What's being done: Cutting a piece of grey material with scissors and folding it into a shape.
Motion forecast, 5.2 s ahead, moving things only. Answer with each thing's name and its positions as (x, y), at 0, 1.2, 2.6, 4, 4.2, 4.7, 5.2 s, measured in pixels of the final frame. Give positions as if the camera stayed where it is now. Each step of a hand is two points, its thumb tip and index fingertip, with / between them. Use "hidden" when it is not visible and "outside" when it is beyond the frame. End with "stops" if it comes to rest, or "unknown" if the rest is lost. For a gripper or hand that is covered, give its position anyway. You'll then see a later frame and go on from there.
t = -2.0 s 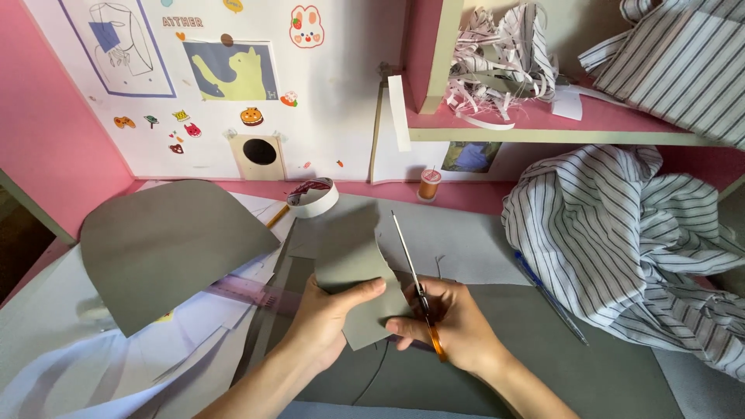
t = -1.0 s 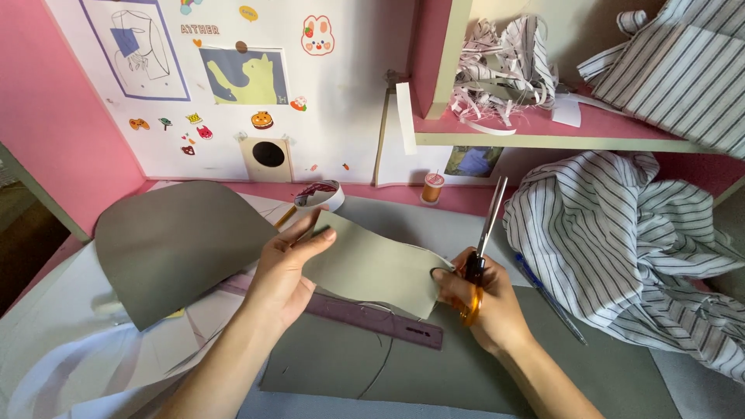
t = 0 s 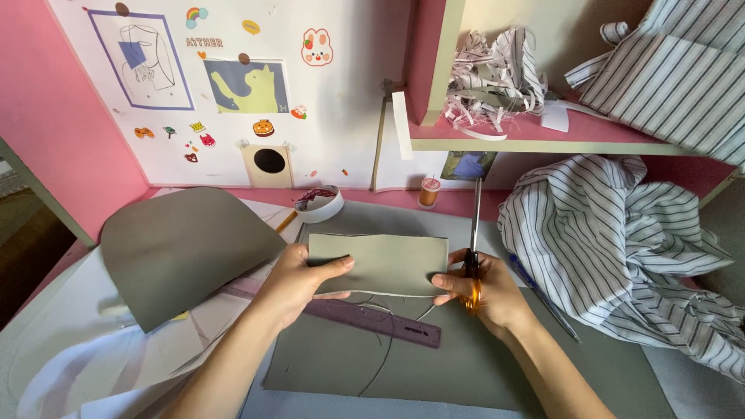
grey rectangular strip of material: (380, 265) (387, 271) (350, 268) (315, 233) (314, 233) (313, 231) (341, 251)
scissors with orange and black handles: (473, 254) (493, 248) (423, 288) (414, 302) stops
left hand: (352, 264)/(346, 259) (374, 285)/(363, 271) (370, 278)/(348, 224) (343, 240)/(267, 175) (342, 239)/(262, 175) (342, 239)/(271, 175) (361, 253)/(344, 235)
right hand: (434, 281)/(447, 268) (447, 257)/(463, 249) (407, 311)/(400, 293) (395, 330)/(404, 321) (396, 333)/(406, 322) (394, 335)/(408, 323) (399, 325)/(402, 318)

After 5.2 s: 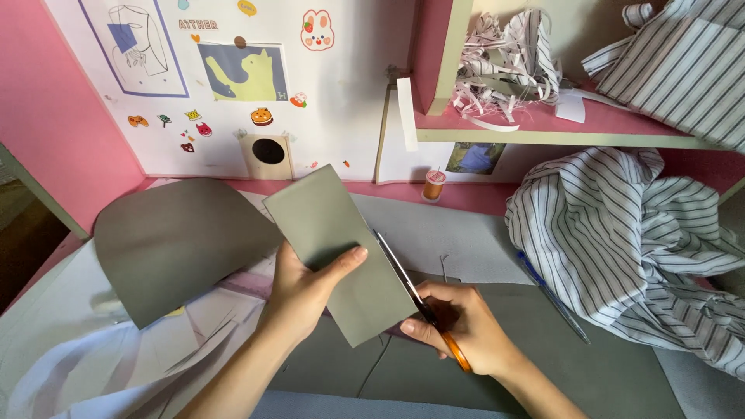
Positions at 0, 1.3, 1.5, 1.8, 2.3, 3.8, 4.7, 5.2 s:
grey rectangular strip of material: (340, 247) (345, 253) (345, 253) (345, 252) (349, 260) (360, 295) (386, 303) (398, 325)
scissors with orange and black handles: (419, 300) (419, 304) (418, 303) (418, 300) (418, 304) (419, 285) (458, 256) (451, 258)
left hand: (361, 250)/(343, 231) (370, 257)/(350, 237) (370, 257)/(350, 237) (368, 256)/(351, 237) (376, 262)/(360, 240) (335, 234)/(328, 215) (339, 242)/(339, 216) (413, 301)/(393, 306)
right hand: (400, 326)/(403, 318) (405, 324)/(398, 317) (406, 322)/(396, 314) (402, 318)/(396, 312) (401, 322)/(395, 316) (400, 329)/(410, 309) (431, 282)/(435, 265) (424, 293)/(419, 270)

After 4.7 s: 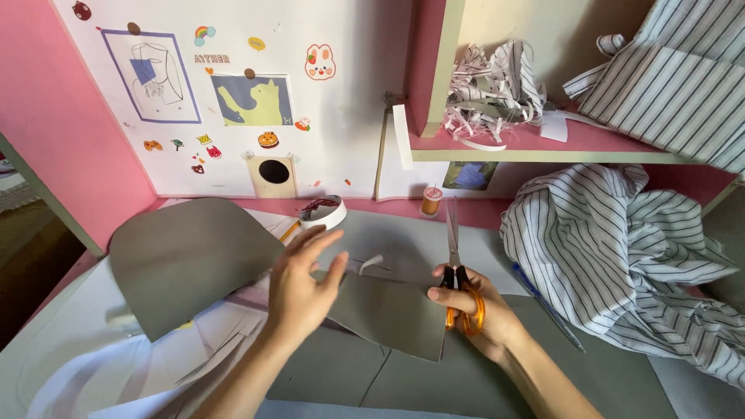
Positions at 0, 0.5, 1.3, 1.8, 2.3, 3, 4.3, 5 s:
grey rectangular strip of material: (388, 314) (399, 335) (392, 324) (401, 352) (404, 346) (404, 330) (402, 313) (374, 272)
scissors with orange and black handles: (455, 268) (448, 270) (434, 285) (419, 305) (425, 292) (428, 291) (456, 265) (528, 241)
left hand: (342, 255)/(342, 231) (413, 310)/(394, 316) (399, 300)/(392, 308) (422, 325)/(391, 329) (418, 311)/(397, 329) (413, 309)/(403, 324) (388, 291)/(383, 301) (239, 246)/(267, 218)
right hand: (430, 293)/(434, 277) (423, 303)/(419, 282) (409, 321)/(412, 298) (399, 347)/(405, 311) (409, 339)/(412, 302) (404, 332)/(416, 298) (440, 309)/(439, 275) (512, 276)/(500, 241)

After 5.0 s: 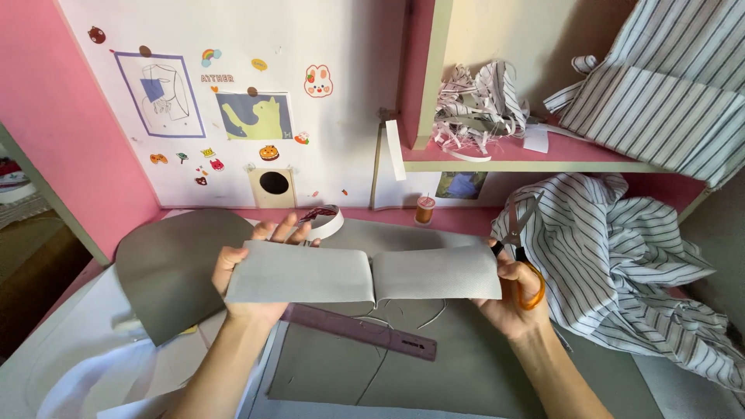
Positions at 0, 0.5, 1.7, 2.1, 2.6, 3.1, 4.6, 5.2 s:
grey rectangular strip of material: (370, 275) (370, 285) (396, 356) (395, 360) (395, 362) (396, 361) (399, 359) (381, 318)
scissors with orange and black handles: (514, 244) (509, 245) (433, 282) (435, 285) (434, 286) (436, 285) (438, 283) (459, 274)
left hand: (244, 250)/(270, 224) (206, 242)/(240, 277) (405, 318)/(409, 280) (406, 320)/(410, 295) (409, 322)/(410, 301) (409, 321)/(409, 300) (410, 318)/(407, 307) (372, 277)/(368, 268)
right hand: (500, 277)/(489, 245) (498, 272)/(486, 246) (429, 330)/(417, 300) (433, 336)/(417, 303) (433, 338)/(417, 304) (434, 337)/(417, 304) (435, 334)/(423, 303) (431, 314)/(425, 274)

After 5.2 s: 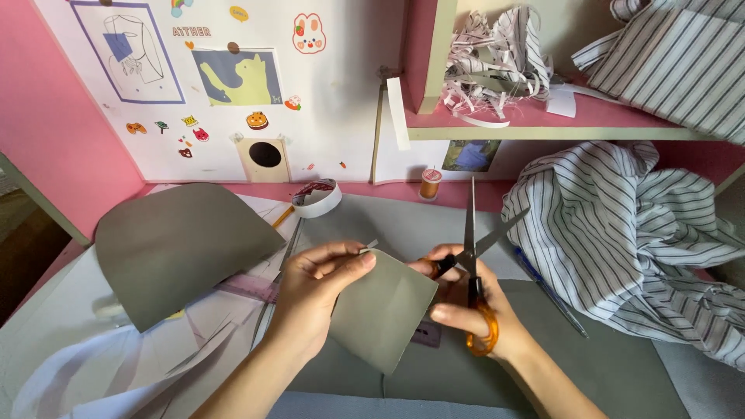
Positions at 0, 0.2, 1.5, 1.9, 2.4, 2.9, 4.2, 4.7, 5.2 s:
grey rectangular strip of material: (381, 310) (382, 313) (382, 312) (382, 311) (395, 333) (398, 304) (388, 248) (398, 258) (407, 264)
scissors with orange and black handles: (470, 261) (476, 261) (490, 248) (484, 255) (480, 263) (493, 249) (504, 244) (498, 250) (435, 262)
left hand: (371, 263)/(366, 252) (372, 264)/(369, 256) (371, 262)/(365, 252) (374, 262)/(372, 240) (395, 280)/(393, 273) (402, 316)/(351, 314) (318, 226)/(316, 243) (338, 250)/(337, 250) (414, 273)/(412, 249)
right hand: (437, 307)/(431, 259) (432, 299)/(439, 265) (443, 279)/(447, 264) (432, 289)/(445, 268) (426, 302)/(434, 272) (436, 274)/(458, 267) (449, 256)/(486, 266) (458, 252)/(479, 257) (409, 284)/(423, 226)

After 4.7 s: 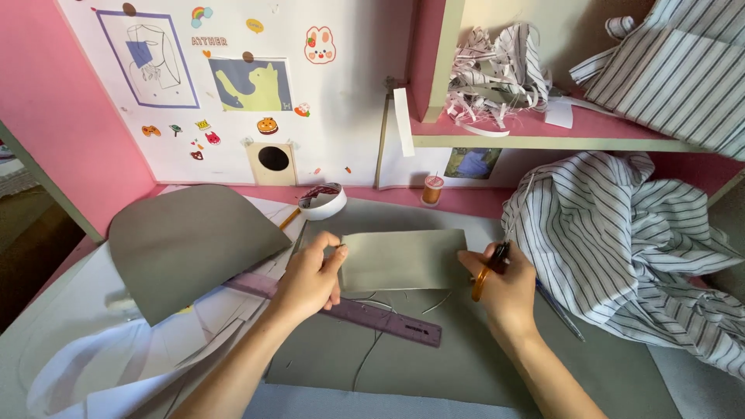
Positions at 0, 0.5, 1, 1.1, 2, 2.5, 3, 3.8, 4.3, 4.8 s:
grey rectangular strip of material: (402, 261) (410, 267) (403, 259) (403, 261) (416, 262) (404, 254) (348, 332) (328, 303) stops
scissors with orange and black handles: (498, 254) (438, 264) (445, 253) (449, 251) (493, 238) (491, 240) (434, 272) (412, 302) stops
left hand: (344, 251)/(343, 252) (417, 275)/(415, 252) (396, 264)/(375, 240) (388, 260)/(374, 239) (373, 272)/(379, 219) (352, 280)/(357, 246) (390, 300)/(348, 297) (357, 271)/(298, 267) (359, 275)/(297, 267) (358, 276)/(290, 258)
right hand: (460, 256)/(480, 260) (412, 285)/(426, 229) (422, 274)/(443, 230) (425, 272)/(445, 231) (459, 245)/(473, 223) (449, 267)/(464, 230) (405, 306)/(424, 269) (407, 338)/(404, 323) (405, 336)/(398, 319) (396, 340)/(397, 315)

